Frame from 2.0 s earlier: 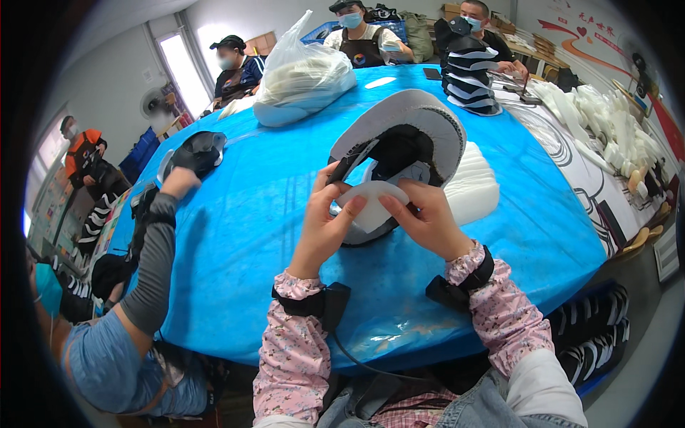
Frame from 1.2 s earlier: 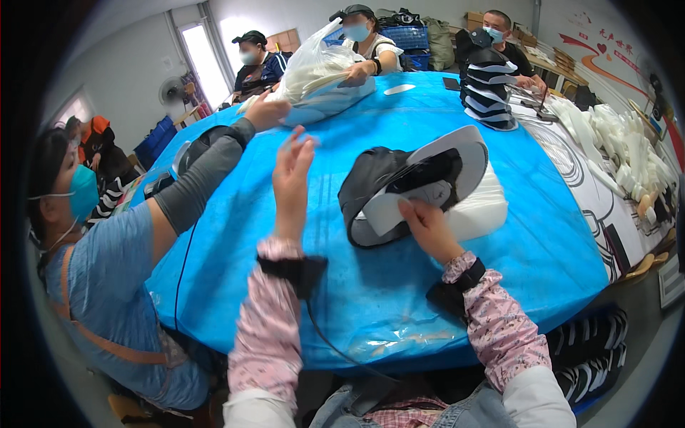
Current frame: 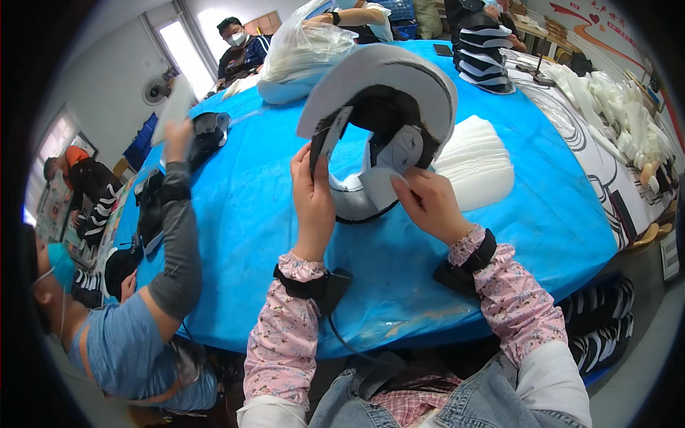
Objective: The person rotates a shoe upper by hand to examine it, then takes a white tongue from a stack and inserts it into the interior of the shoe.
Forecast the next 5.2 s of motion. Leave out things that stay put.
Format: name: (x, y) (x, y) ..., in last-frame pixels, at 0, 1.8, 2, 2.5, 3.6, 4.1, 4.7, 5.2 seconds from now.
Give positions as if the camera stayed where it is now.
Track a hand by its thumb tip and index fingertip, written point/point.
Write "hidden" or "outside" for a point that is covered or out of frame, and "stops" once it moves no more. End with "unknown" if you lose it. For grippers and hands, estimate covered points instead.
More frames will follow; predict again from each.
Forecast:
black shoe upper with white edging: (377, 131) (407, 138) (420, 148) (370, 151) (414, 154) (362, 141) (318, 155) (302, 199)
white oval insert piece: (379, 187) (376, 202) (378, 202) (380, 201) (407, 197) (390, 194) (379, 203) (352, 214)
left hand: (331, 160)/(330, 146) (365, 185)/(353, 164) (413, 232)/(412, 218) (374, 207)/(377, 169) (396, 203)/(395, 174) (386, 203)/(382, 173) (365, 203)/(358, 176) (336, 219)/(325, 217)
right hand: (398, 185)/(408, 192) (384, 194)/(395, 202) (377, 205)/(382, 204) (385, 194)/(386, 193) (421, 185)/(429, 188) (433, 175)/(431, 193) (399, 186)/(398, 169) (386, 189)/(372, 166)

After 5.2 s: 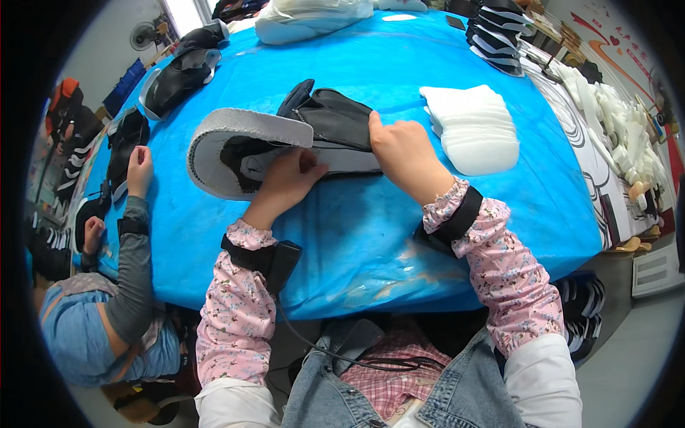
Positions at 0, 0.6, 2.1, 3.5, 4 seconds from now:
black shoe upper with white edging: (291, 139) (288, 139) (289, 128) (385, 284) (405, 273)
left hand: (325, 166)/(313, 162) (315, 162)/(308, 156) (331, 142)/(323, 121) (261, 89)/(313, 198) (272, 60)/(335, 182)
right hand: (385, 139)/(374, 113) (382, 145)/(373, 117) (362, 143)/(355, 121) (480, 68)/(435, 178) (470, 75)/(418, 164)

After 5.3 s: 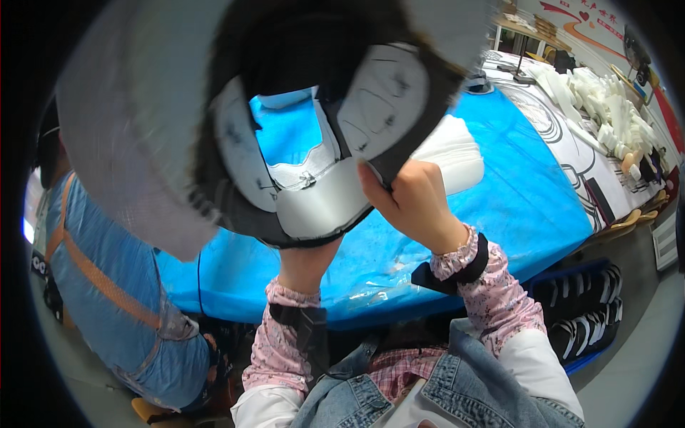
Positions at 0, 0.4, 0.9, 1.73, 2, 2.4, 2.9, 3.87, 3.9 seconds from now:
black shoe upper with white edging: (310, 112) (220, 131) (267, 123) (288, 121) (326, 103) (533, 107) (560, 165) stops
white oval insert piece: (323, 201) (296, 211) (318, 214) (333, 215) (384, 174) hidden hidden hidden hidden
left hand: (320, 209)/(319, 179) (272, 206)/(315, 172) (306, 208)/(334, 191) (306, 216)/(344, 187) (309, 216)/(362, 192) (357, 199)/(376, 175) (342, 158)/(349, 148) (355, 180)/(358, 174) (355, 180)/(358, 174)
right hand: (362, 175)/(370, 172) (345, 237)/(343, 216) (360, 239)/(353, 230) (357, 233)/(341, 192) (367, 230)/(352, 197) (563, 163)/(564, 144) (600, 174)/(602, 166) (493, 148)/(491, 145) (493, 148)/(491, 145)

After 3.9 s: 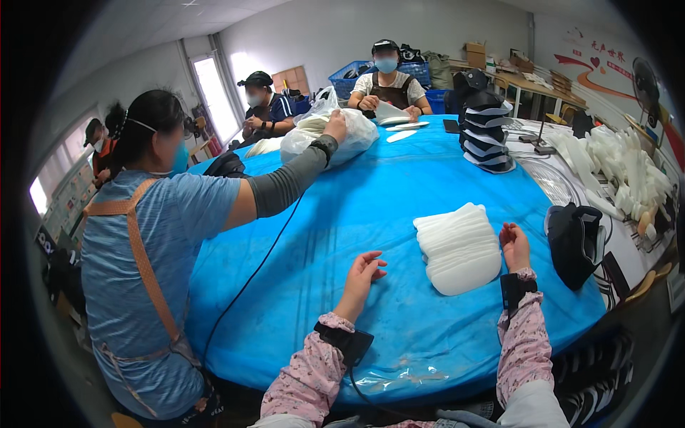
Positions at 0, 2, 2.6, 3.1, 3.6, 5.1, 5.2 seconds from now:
right hand: (512, 228)/(510, 225) (510, 228)/(509, 224) (510, 227)/(509, 224) (510, 228)/(509, 224) (511, 226)/(509, 223) (356, 181)/(363, 159) (426, 165)/(430, 159)

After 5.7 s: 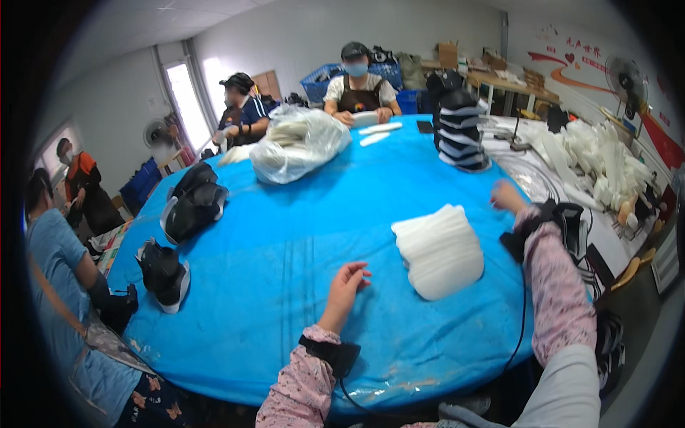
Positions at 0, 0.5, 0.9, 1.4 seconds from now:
right hand: (490, 189)/(489, 191) (472, 217)/(457, 221) (478, 222)/(467, 223) (553, 200)/(553, 189)

